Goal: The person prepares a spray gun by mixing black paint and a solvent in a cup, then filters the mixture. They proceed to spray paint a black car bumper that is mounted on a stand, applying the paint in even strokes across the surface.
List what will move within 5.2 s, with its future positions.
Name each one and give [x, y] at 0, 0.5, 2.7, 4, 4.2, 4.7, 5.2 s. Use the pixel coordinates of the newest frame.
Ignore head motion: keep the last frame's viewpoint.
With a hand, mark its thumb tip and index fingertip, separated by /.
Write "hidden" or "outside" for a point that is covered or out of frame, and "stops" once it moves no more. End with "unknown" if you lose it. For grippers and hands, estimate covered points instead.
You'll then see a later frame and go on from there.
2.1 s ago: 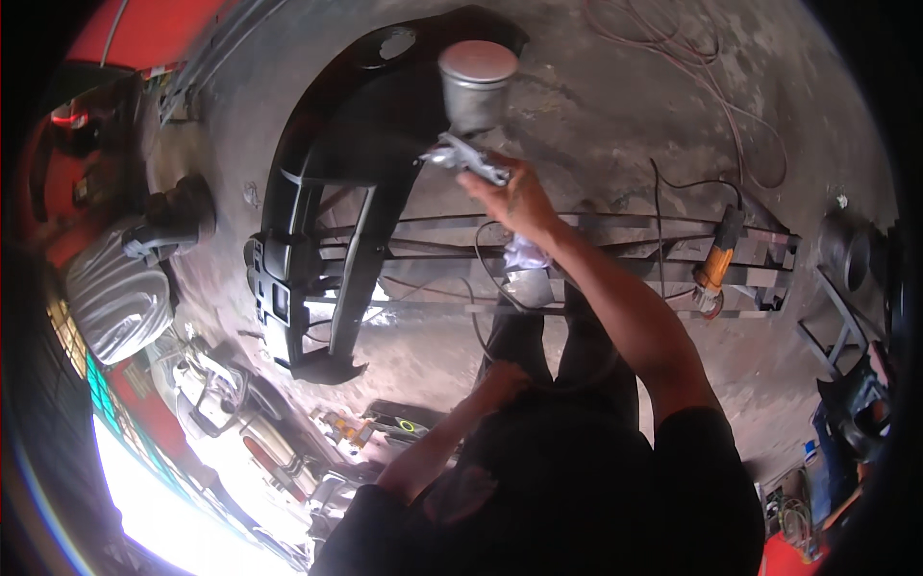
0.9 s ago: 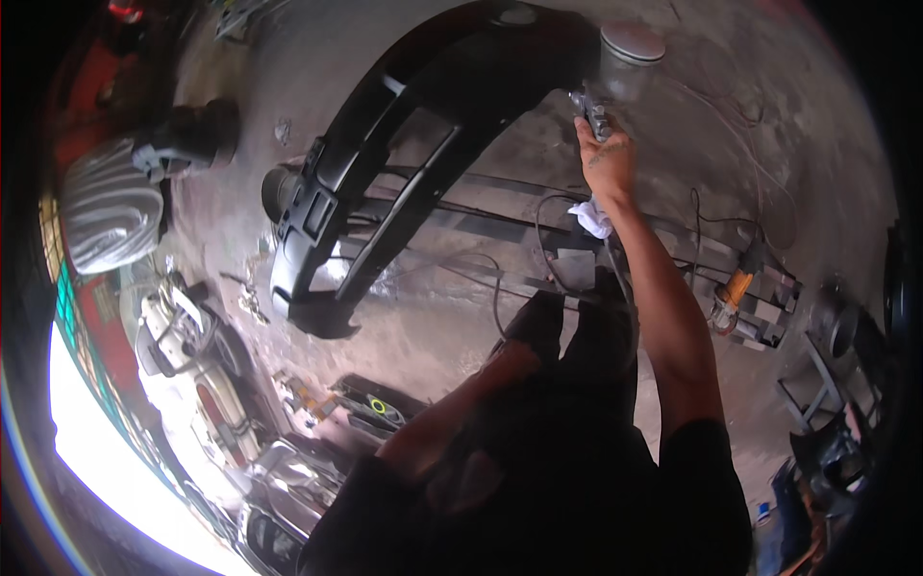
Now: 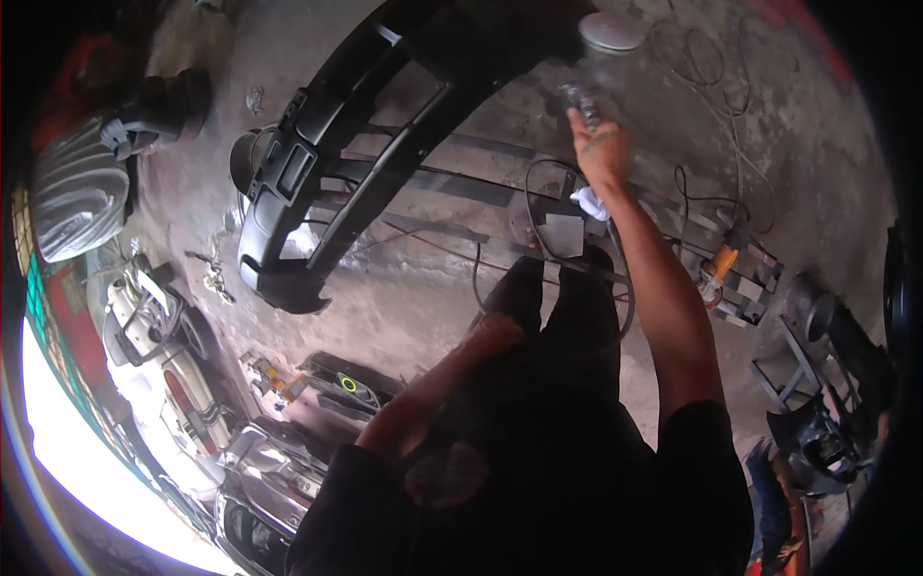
silver spray gun with paint cup: [594, 89] [416, 208] [680, 61] outside outside outside outside
dark air hose: [626, 320] [479, 300] [629, 282] [677, 247] [670, 217] [673, 212] [653, 232]
left hand: [517, 342]/[516, 341] [515, 341]/[511, 343] [573, 297]/[578, 285] [590, 283]/[600, 269] [597, 264]/[605, 242] [591, 262]/[596, 248] [585, 285]/[593, 273]
right hand: [570, 111]/[581, 111] [436, 245]/[438, 226] [663, 65]/[666, 70] outside/[643, 7] outside/[636, 1] outside outside

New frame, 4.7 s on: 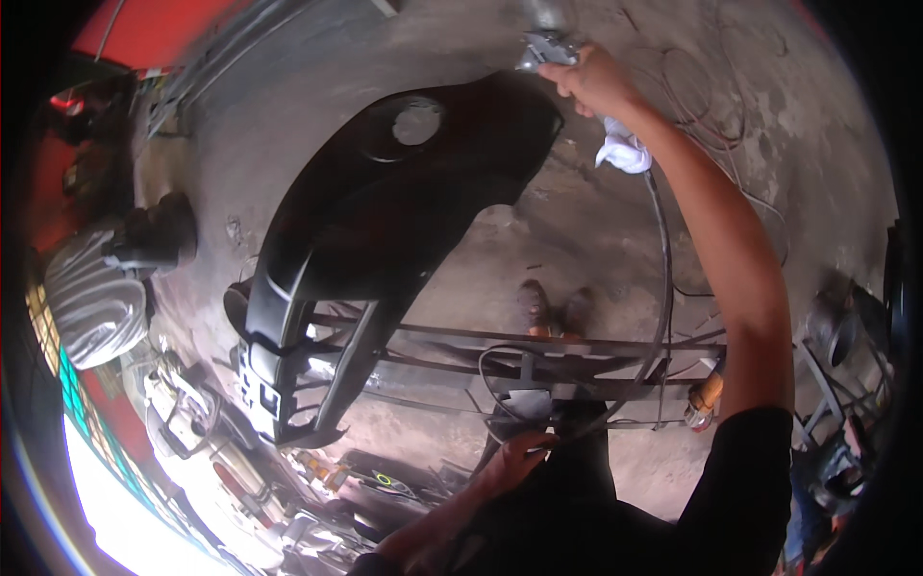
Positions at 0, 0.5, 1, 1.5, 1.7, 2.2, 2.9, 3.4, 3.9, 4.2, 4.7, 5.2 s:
silver spray gun with paint cup: [549, 43] [260, 175] [629, 58] [526, 115] [300, 238] [214, 328] [248, 303] [306, 373] [626, 207] [398, 352] [580, 220] [424, 392]
dark air hose: [645, 374] [620, 401] [634, 391] [635, 425] [609, 441] [580, 453] [599, 449] [593, 472] [624, 464] [595, 481] [620, 466] [591, 490]
left hand: [545, 454]/[552, 436] [540, 473]/[550, 457] [541, 464]/[548, 448] [527, 483]/[536, 471] [526, 491]/[535, 480] [530, 487]/[537, 475] [520, 487]/[528, 477] [519, 485]/[531, 479] [517, 487]/[527, 483] stops
right hand: [538, 72]/[557, 76] [296, 248]/[332, 230] [614, 83]/[629, 97] [504, 165]/[524, 171] [318, 306]/[339, 274] [240, 373]/[270, 348] [274, 352]/[299, 319] [334, 426]/[347, 398] [576, 248]/[592, 240] [416, 404]/[426, 375] [544, 270]/[563, 261] [450, 425]/[455, 394]

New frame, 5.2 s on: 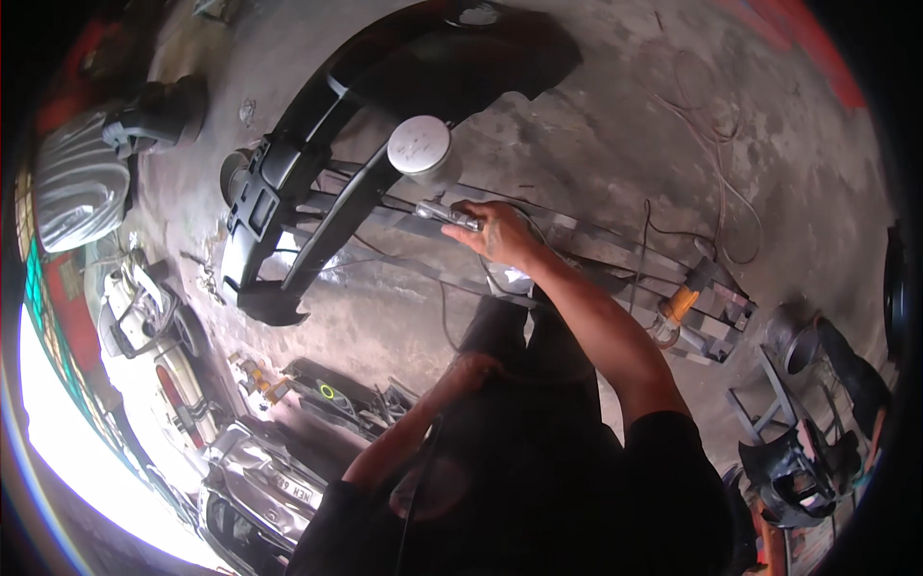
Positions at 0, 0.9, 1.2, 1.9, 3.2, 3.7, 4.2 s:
silver spray gun with paint cup: [436, 190] [432, 220] [486, 165] [309, 323] [284, 331] [305, 320] [293, 338]
dark air hose: [560, 380] [434, 337] [548, 396] [442, 427] [434, 438] [405, 454] [398, 457]
left hand: [486, 373]/[498, 369] [480, 387]/[489, 381] [467, 399]/[472, 394] [406, 428]/[408, 422] [403, 447]/[403, 442] [379, 453]/[379, 450] [380, 462]/[380, 459]
right hand: [453, 225]/[461, 205] [439, 250]/[447, 237] [471, 201]/[490, 194] [322, 345]/[330, 332] [299, 351]/[305, 341] [315, 343]/[324, 330] [303, 358]/[312, 349]

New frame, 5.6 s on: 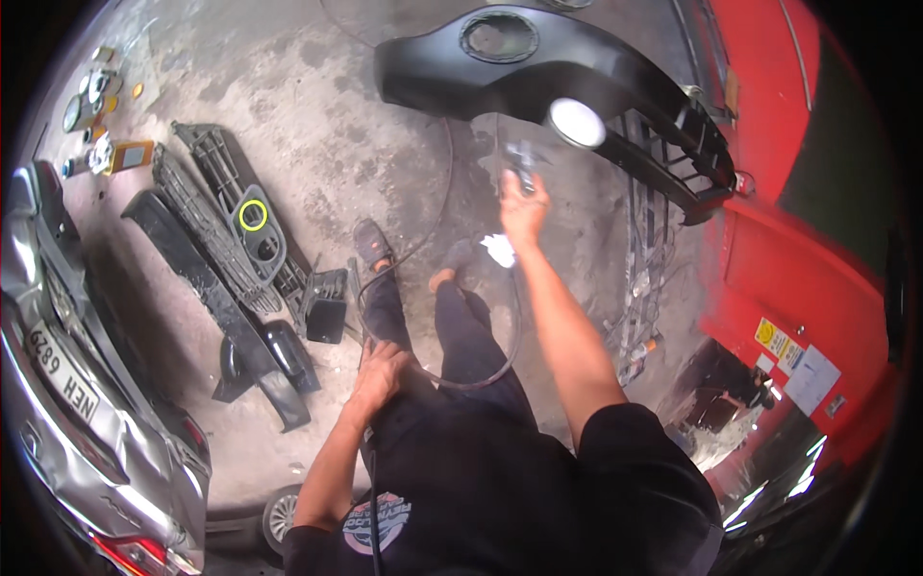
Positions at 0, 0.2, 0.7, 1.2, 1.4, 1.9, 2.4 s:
silver spray gun with paint cup: [542, 151] [649, 213] [453, 98] [489, 102] [630, 160] [616, 128] [608, 108]
dark air hose: [469, 386] [480, 391] [454, 374] [463, 379] [477, 392] [469, 388] [492, 378]
left hand: [395, 367]/[409, 358] [394, 364]/[410, 354] [382, 374]/[395, 361] [391, 361]/[402, 356] [391, 363]/[408, 354] [386, 360]/[404, 352] [417, 347]/[433, 343]
right hand: [507, 173]/[515, 175] [608, 210]/[611, 215] [429, 129]/[444, 126] [459, 134]/[476, 128] [590, 172]/[596, 177] [580, 144]/[590, 149] [577, 132]/[582, 133]

